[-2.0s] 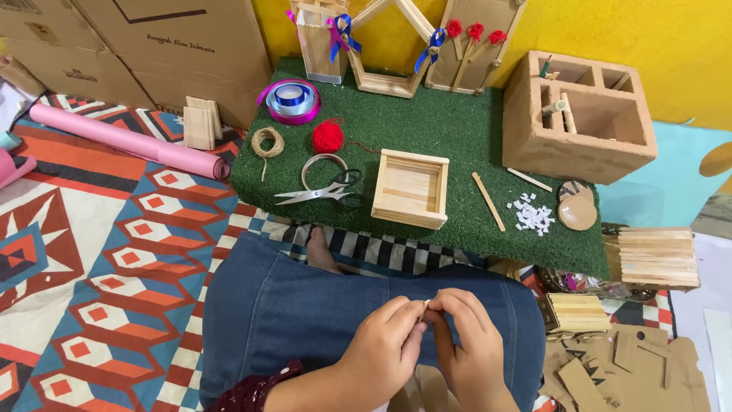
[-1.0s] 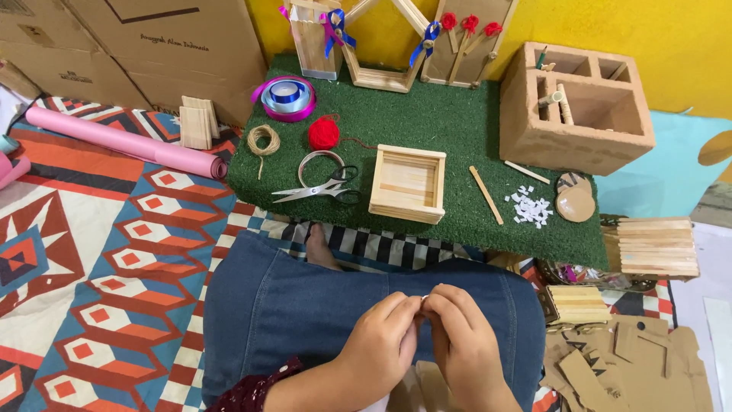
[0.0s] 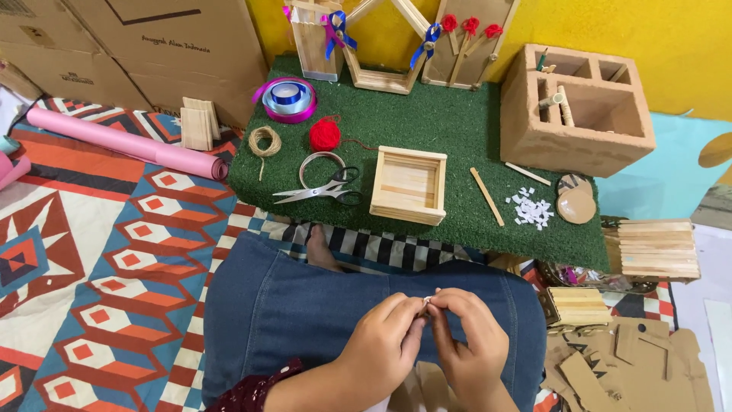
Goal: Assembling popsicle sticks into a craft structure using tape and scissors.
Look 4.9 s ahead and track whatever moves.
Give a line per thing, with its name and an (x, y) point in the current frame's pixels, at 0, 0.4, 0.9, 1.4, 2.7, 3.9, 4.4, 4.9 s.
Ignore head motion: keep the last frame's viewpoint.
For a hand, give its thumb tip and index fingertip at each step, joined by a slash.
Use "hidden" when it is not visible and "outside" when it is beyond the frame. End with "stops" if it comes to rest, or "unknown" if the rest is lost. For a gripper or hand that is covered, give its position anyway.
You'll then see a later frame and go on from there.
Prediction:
wooden popsicle stick: (424, 306) (428, 304) (410, 296) (375, 277) (385, 266) stops
left hand: (419, 325)/(429, 308) (418, 327)/(431, 309) (411, 314)/(419, 300) (374, 266)/(377, 253) (377, 258)/(377, 248) (411, 286)/(410, 285) stops
right hand: (432, 311)/(435, 302) (433, 310)/(434, 298) (442, 320)/(444, 309) (546, 218)/(545, 209) (540, 215)/(546, 219) (415, 301)/(417, 287) (414, 303)/(414, 287) (415, 303)/(419, 295)

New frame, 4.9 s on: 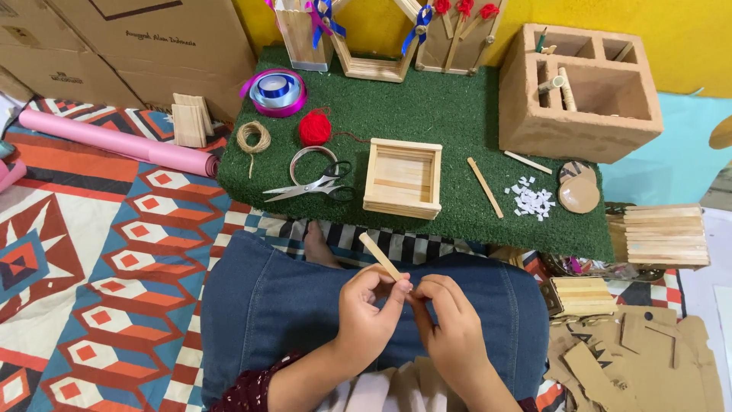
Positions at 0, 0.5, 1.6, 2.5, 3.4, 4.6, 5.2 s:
wooden popsicle stick: (385, 262) (381, 274) (384, 286) (384, 283) (388, 278) (377, 212) (421, 212)
left hand: (408, 286)/(404, 286) (410, 289)/(410, 284) (412, 298)/(413, 292) (413, 295)/(413, 290) (415, 295)/(413, 294) (366, 221)/(378, 198) (391, 214)/(405, 194)
right hand: (412, 302)/(415, 294) (416, 299)/(417, 290) (420, 301)/(422, 290) (422, 301)/(425, 293) (423, 306)/(419, 292) (544, 206)/(543, 194) (543, 200)/(545, 173)

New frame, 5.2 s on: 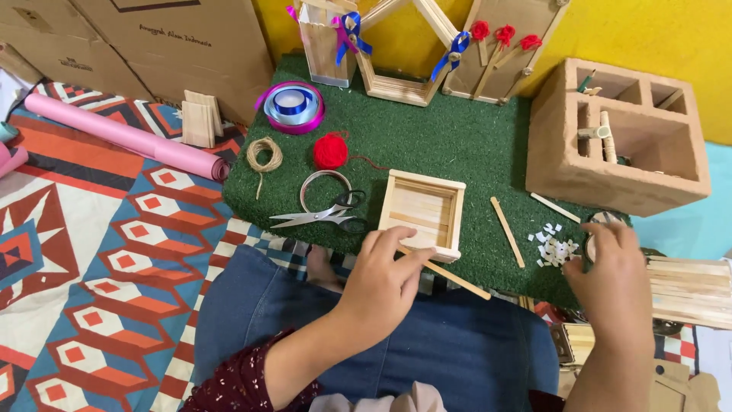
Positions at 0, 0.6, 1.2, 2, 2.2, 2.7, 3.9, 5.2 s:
wooden popsicle stick: (448, 275) (442, 202) (427, 183) (425, 183) (426, 182) (424, 184) (425, 186) hidden
square popsicle stick box: (422, 215) (422, 215) (422, 215) (422, 215) (422, 215) (422, 215) (422, 215) (432, 230)
left hand: (414, 271)/(432, 252) (411, 202)/(428, 180) (392, 183)/(402, 170) (389, 177)/(397, 172) (389, 178)/(396, 174) (389, 179)/(398, 175) (389, 193)/(407, 180) (383, 255)/(391, 213)
right hand: (577, 262)/(582, 232) (481, 225)/(480, 215) (461, 197)/(460, 184) (462, 190)/(462, 185) (462, 189)/(462, 185) (460, 193)/(459, 188) (472, 211)/(451, 184) (430, 284)/(474, 233)

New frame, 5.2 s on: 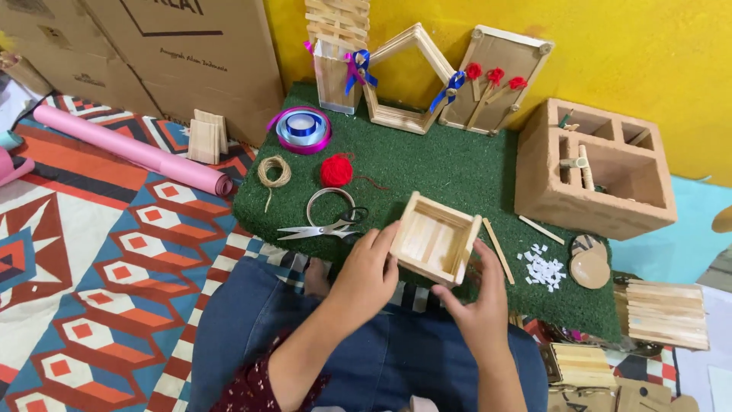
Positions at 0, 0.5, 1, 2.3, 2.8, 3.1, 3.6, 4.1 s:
wooden popsicle stick: (499, 251) (499, 251) (499, 251) (448, 324) (460, 371) (462, 363) (452, 345) (446, 338)
left hand: (390, 261)/(398, 223) (405, 275)/(410, 249) (403, 267)/(409, 231) (442, 313)/(450, 297) (450, 364)/(459, 347) (447, 371)/(456, 358) (433, 364)/(448, 345) (432, 356)/(441, 343)
right hand: (433, 290)/(472, 243) (451, 279)/(465, 241) (441, 271)/(461, 234) (477, 325)/(469, 312) (460, 341)/(471, 324) (463, 343)/(467, 333) (442, 341)/(450, 322) (441, 336)/(440, 327)

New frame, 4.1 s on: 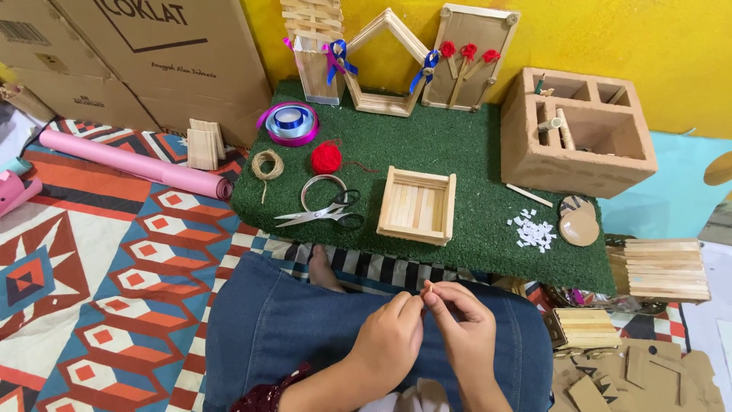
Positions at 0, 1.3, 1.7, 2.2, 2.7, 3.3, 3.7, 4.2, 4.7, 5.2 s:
wooden popsicle stick: (426, 295) (380, 243) (384, 242) (378, 236) (383, 235) (383, 218) (383, 218) (385, 219) (420, 236) (421, 288)
left hand: (418, 318)/(425, 305) (371, 223)/(383, 240) (374, 218)/(386, 235) (369, 215)/(379, 230) (373, 211)/(386, 228) (377, 193)/(389, 210) (380, 194)/(395, 201) (385, 195)/(402, 198) (404, 235)/(419, 241) (415, 299)/(415, 303)
right hand: (426, 300)/(426, 293) (473, 202)/(463, 178) (452, 202)/(454, 174) (497, 204)/(463, 175) (463, 200)/(451, 175) (483, 195)/(454, 172) (474, 190)/(457, 170) (450, 193)/(445, 172) (459, 232)/(451, 227) (421, 292)/(426, 275)

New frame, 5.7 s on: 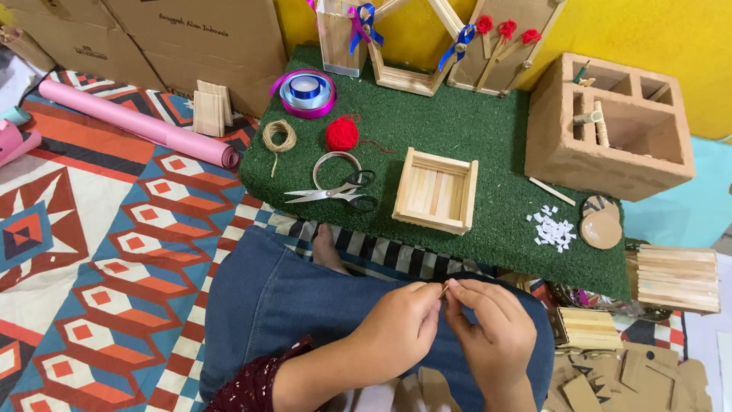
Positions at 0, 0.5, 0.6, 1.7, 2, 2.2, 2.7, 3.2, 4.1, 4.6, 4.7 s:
wooden popsicle stick: (441, 294) (445, 293) (445, 293) (444, 293) (444, 291) (445, 291) (445, 294) (446, 294) (447, 301) (434, 329) (434, 329)
left hand: (436, 311)/(440, 311) (436, 317)/(446, 308) (437, 318)/(447, 306) (434, 318)/(445, 302) (433, 317)/(447, 296) (434, 317)/(448, 293) (439, 318)/(455, 294) (440, 308)/(446, 317) (433, 330)/(460, 307) (439, 328)/(467, 283) (442, 330)/(467, 284)

